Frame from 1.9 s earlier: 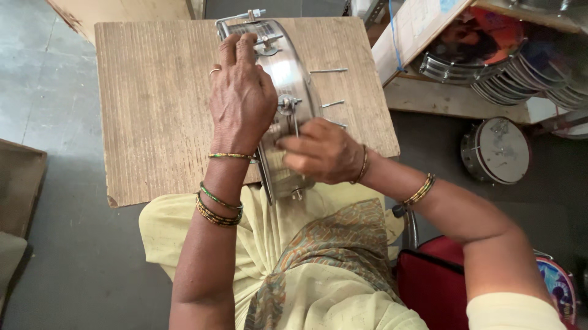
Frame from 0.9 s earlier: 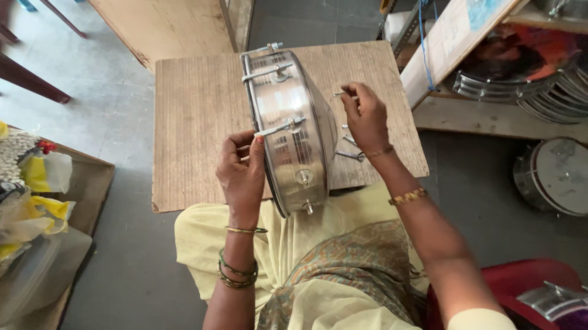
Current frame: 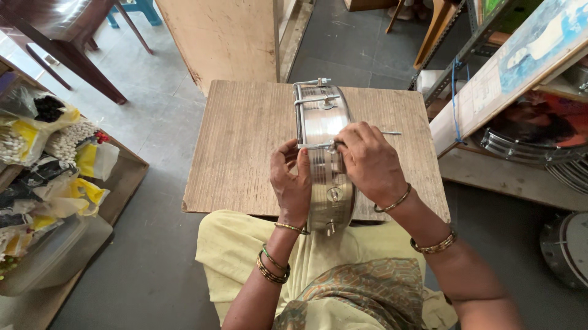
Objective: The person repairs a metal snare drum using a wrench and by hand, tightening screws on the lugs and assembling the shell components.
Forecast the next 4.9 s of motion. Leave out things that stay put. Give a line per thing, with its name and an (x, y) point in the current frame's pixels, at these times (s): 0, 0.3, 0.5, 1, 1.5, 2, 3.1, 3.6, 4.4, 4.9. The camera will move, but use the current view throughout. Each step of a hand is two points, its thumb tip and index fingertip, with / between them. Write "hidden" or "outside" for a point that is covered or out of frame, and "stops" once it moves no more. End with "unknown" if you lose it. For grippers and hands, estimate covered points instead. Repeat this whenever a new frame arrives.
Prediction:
hooked metal tension rod: (317, 146) (318, 145) (319, 146) (318, 145) (318, 146) (319, 145) (322, 140) (321, 145) (356, 136) (304, 156)
small metal nut: (337, 144) (339, 143) (341, 145) (337, 142) (338, 144) (341, 142) (349, 139) (343, 142) (333, 142) hidden
left hand: (304, 150)/(296, 142) (305, 150)/(299, 145) (305, 151)/(298, 146) (304, 149)/(298, 148) (306, 149)/(299, 149) (305, 148)/(299, 148) (304, 147)/(298, 147) (305, 151)/(298, 141) (314, 161)/(326, 141) (318, 162)/(322, 150)
right hand: (341, 150)/(341, 136) (342, 148)/(340, 136) (344, 151)/(345, 134) (340, 147)/(340, 134) (329, 161)/(341, 131) (326, 176)/(347, 138) (350, 150)/(350, 128) (343, 147)/(343, 135) (373, 133)/(374, 128) (312, 154)/(309, 147)

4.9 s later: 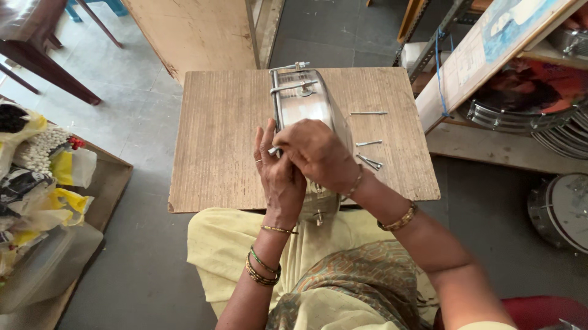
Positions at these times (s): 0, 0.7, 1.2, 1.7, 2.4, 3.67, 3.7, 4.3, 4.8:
metal snare drum: (311, 142) (305, 149) (308, 146) (321, 148) (322, 135) (322, 157) (324, 157) (334, 157) (337, 163)
steel open-ended wrench: (364, 171) (364, 171) (364, 171) (364, 171) (369, 166) (397, 142) (398, 137) (437, 106) (382, 94)
hooked metal tension rod: (277, 148) (288, 142) (302, 128) (388, 120) (377, 152) stops
small metal nut: (308, 83) (308, 83) (308, 83) (308, 83) (308, 83) (308, 83) (308, 83) (308, 83) (355, 151)
left hand: (295, 153)/(297, 140) (287, 160)/(301, 138) (296, 148)/(302, 150) (299, 106)/(303, 89) (301, 90)/(305, 79) (314, 114)/(310, 105) (317, 115)/(313, 106) (328, 127)/(331, 122) (337, 153)/(341, 145)
right hand: (285, 146)/(280, 139) (310, 143)/(288, 131) (312, 131)/(302, 119) (385, 121)/(386, 116) (373, 175)/(371, 174) (399, 134)/(395, 139) (402, 129)/(398, 135) (425, 110)/(417, 112) (374, 89)/(370, 80)

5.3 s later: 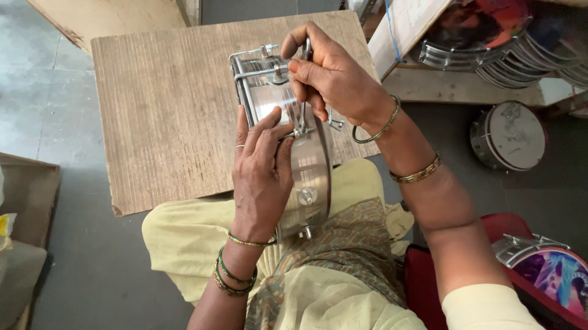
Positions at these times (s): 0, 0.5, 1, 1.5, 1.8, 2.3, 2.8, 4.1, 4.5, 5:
steel open-ended wrench: (305, 87) (295, 148) (306, 79) (297, 88) (303, 157) (299, 87) (306, 160) (321, 77) (297, 90) (340, 118)
small metal nut: (302, 131) (286, 116) (295, 126) (297, 131) (296, 125) (296, 129) (299, 126) (290, 129) (298, 137) (301, 133)
left hand: (287, 139)/(287, 127) (269, 121)/(270, 115) (277, 134)/(276, 125) (282, 136)/(281, 128) (281, 129)/(281, 124) (280, 136)/(281, 128) (282, 132)/(281, 124) (273, 134)/(273, 128) (282, 141)/(283, 134) (281, 135)/(282, 128)
right hand: (292, 62)/(285, 57) (294, 186)/(292, 185) (300, 39)/(294, 39) (279, 59)/(278, 60) (300, 188)/(296, 189) (286, 48)/(281, 49) (299, 194)/(294, 197) (327, 41)/(318, 40) (283, 63)/(277, 62) (348, 110)/(347, 100)

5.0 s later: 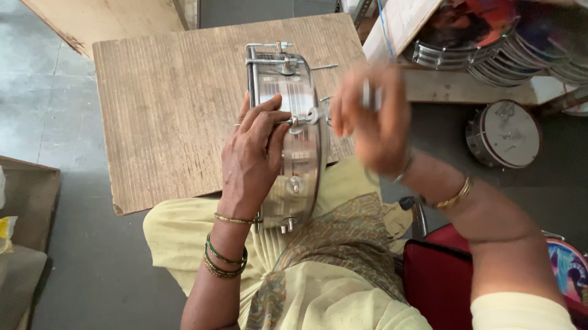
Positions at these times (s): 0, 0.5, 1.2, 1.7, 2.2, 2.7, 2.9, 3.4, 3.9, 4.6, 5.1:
metal snare drum: (288, 139) (291, 137) (285, 143) (276, 143) (272, 149) (275, 153) (274, 153) (274, 154) (272, 155) (270, 149) (267, 147)
steel open-ended wrench: (342, 105) (303, 86) (313, 146) (319, 143) (325, 139) hidden hidden hidden hidden hidden hidden
small metal nut: (304, 119) (302, 127) (301, 123) (283, 121) (283, 121) (284, 117) (285, 118) (280, 114) (282, 120) (284, 117) (282, 114)
left hand: (284, 126)/(285, 119) (285, 130)/(288, 122) (285, 126)/(286, 120) (272, 126)/(242, 104) (264, 124)/(244, 115) (269, 121)/(249, 113) (268, 121)/(248, 112) (266, 120)/(245, 113) (267, 117)/(243, 109) (269, 118)/(246, 108) (268, 116)/(246, 105)
right hand: (350, 96)/(348, 86) (289, 55)/(283, 57) (315, 174)/(309, 181) (317, 122)/(317, 120) (334, 75)/(334, 67) (289, 120)/(280, 106) (289, 121)/(290, 105) (287, 113)/(280, 100) (287, 125)/(284, 101) (285, 134)/(285, 97) (292, 145)/(290, 112)

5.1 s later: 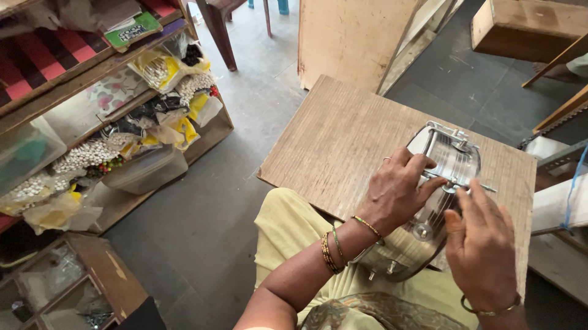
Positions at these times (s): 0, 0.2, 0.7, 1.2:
right hand: (448, 213)/(463, 190) (453, 181)/(472, 161) (449, 196)/(469, 169) (445, 207)/(470, 181)

